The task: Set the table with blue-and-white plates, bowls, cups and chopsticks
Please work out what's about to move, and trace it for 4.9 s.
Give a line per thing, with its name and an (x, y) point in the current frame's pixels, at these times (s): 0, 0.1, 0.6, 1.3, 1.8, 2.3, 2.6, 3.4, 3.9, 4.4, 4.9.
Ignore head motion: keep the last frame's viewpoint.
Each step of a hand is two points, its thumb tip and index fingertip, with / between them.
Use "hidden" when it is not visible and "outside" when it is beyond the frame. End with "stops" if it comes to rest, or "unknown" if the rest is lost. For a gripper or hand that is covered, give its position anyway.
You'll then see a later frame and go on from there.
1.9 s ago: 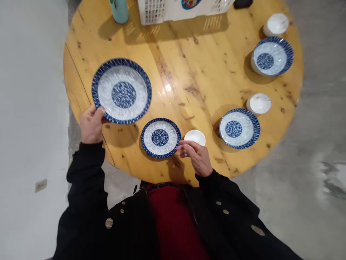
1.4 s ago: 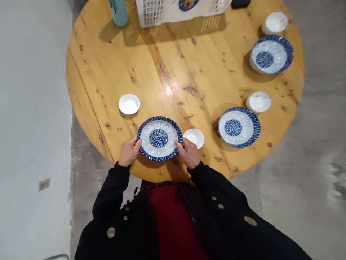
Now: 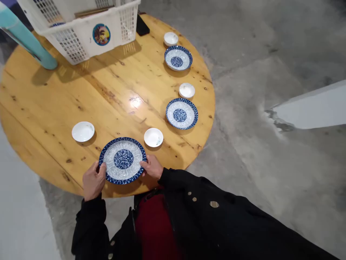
blue-and-white plate: (123, 160) (128, 164) (209, 155) (203, 118) (188, 113) (183, 114) (182, 114) (187, 118) (212, 118) (261, 96) (255, 76)
left hand: (105, 164)/(102, 172) (110, 169)/(107, 179) (194, 163)/(192, 168) (188, 125)/(190, 133) (179, 123)/(180, 129) (176, 122)/(173, 129) (176, 123)/(172, 129) unknown

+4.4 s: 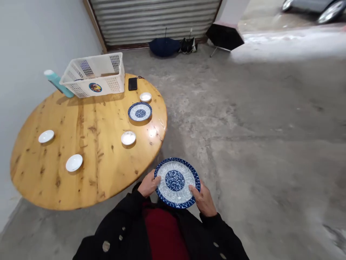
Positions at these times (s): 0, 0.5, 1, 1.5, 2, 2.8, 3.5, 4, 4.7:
blue-and-white plate: (176, 183) (189, 157) (171, 121) (151, 108) (144, 111) (141, 114) (141, 115) (143, 113) (157, 86)
left hand: (162, 176)/(164, 176) (172, 151)/(174, 156) (158, 123)/(160, 127) (143, 115)/(144, 117) (137, 119)/(139, 119) (135, 121)/(133, 123) (133, 119)/(133, 121) (136, 114)/(136, 117) (151, 84)/(148, 93)
right hand: (190, 184)/(188, 181) (200, 156)/(197, 154) (179, 116)/(178, 118) (157, 102)/(157, 105) (148, 103)/(147, 106) (145, 106)/(143, 107) (147, 108)/(151, 110) (149, 108)/(148, 111) (161, 79)/(160, 85)

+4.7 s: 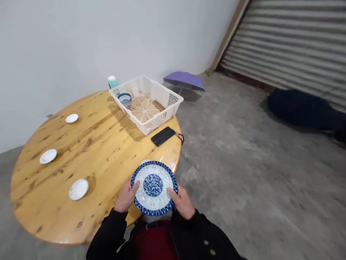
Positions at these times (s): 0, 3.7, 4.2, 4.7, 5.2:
blue-and-white plate: (154, 187) (149, 119) (152, 121) stops
left hand: (142, 181)/(142, 177) (145, 109)/(142, 115) (157, 122)/(151, 121) (183, 198)/(178, 194) (169, 251)/(163, 239)
right hand: (168, 188)/(166, 187) (152, 117)/(152, 117) (151, 99)/(153, 100) (189, 177)/(186, 178) (178, 229)/(176, 235)

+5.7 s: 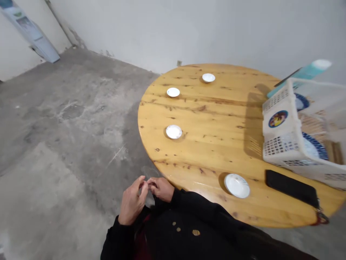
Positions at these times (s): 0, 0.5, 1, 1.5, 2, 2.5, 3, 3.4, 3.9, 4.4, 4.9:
small white dish: (209, 77) (209, 77) (209, 77) (209, 77) (209, 77) (209, 77) (192, 78) (177, 79) (174, 88) (174, 91) (176, 89)
left hand: (145, 186)/(147, 179) (108, 145)/(114, 143) (121, 128)/(126, 129) (138, 98)/(141, 102) (176, 72)/(174, 75) unknown
right hand: (151, 188)/(146, 188) (125, 159)/(123, 157) (125, 142)/(124, 141) (138, 113)/(137, 113) (149, 104)/(149, 108) (147, 104)/(146, 111) (156, 100)/(154, 107) (175, 82)/(177, 88) (175, 90)/(176, 94) (175, 94)/(179, 97) (176, 93)/(174, 94)

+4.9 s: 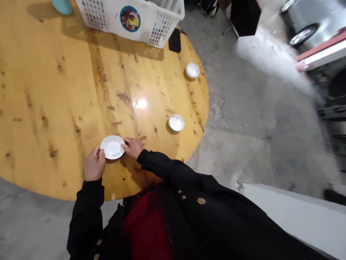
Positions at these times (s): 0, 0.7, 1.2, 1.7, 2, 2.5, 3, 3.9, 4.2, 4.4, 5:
small white dish: (112, 147) (180, 122) (178, 122) (176, 122) (174, 122) (181, 126) (217, 123) (239, 96) (227, 76) (219, 69) (198, 65)
left hand: (102, 150)/(105, 151) (173, 124)/(174, 129) (174, 125)/(172, 124) (172, 125)/(168, 123) (171, 123)/(166, 123) (177, 126)/(175, 126) (214, 123)/(211, 123) (238, 96)/(234, 96) (229, 76)/(224, 78) (221, 67)/(215, 70) (198, 67)/(192, 70)
right hand: (121, 144)/(123, 147) (186, 119)/(180, 118) (185, 117)/(179, 116) (182, 118)/(176, 116) (181, 117)/(176, 116) (187, 124)/(182, 123) (224, 122)/(217, 121) (242, 94)/(233, 96) (231, 75)/(222, 77) (222, 66)/(214, 69) (201, 58)/(193, 62)

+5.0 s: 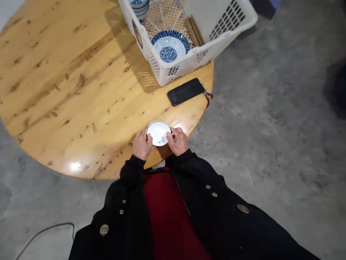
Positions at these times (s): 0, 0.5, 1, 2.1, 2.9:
small white dish: (159, 134) (155, 131) (152, 131) (193, 129) (249, 111)
left hand: (148, 134)/(149, 131) (145, 131)/(144, 127) (143, 131)/(142, 127) (187, 126)/(184, 123) (246, 107)/(236, 108)
right hand: (167, 133)/(166, 128) (163, 129)/(162, 124) (161, 129)/(158, 124) (201, 128)/(197, 126) (259, 108)/(245, 106)

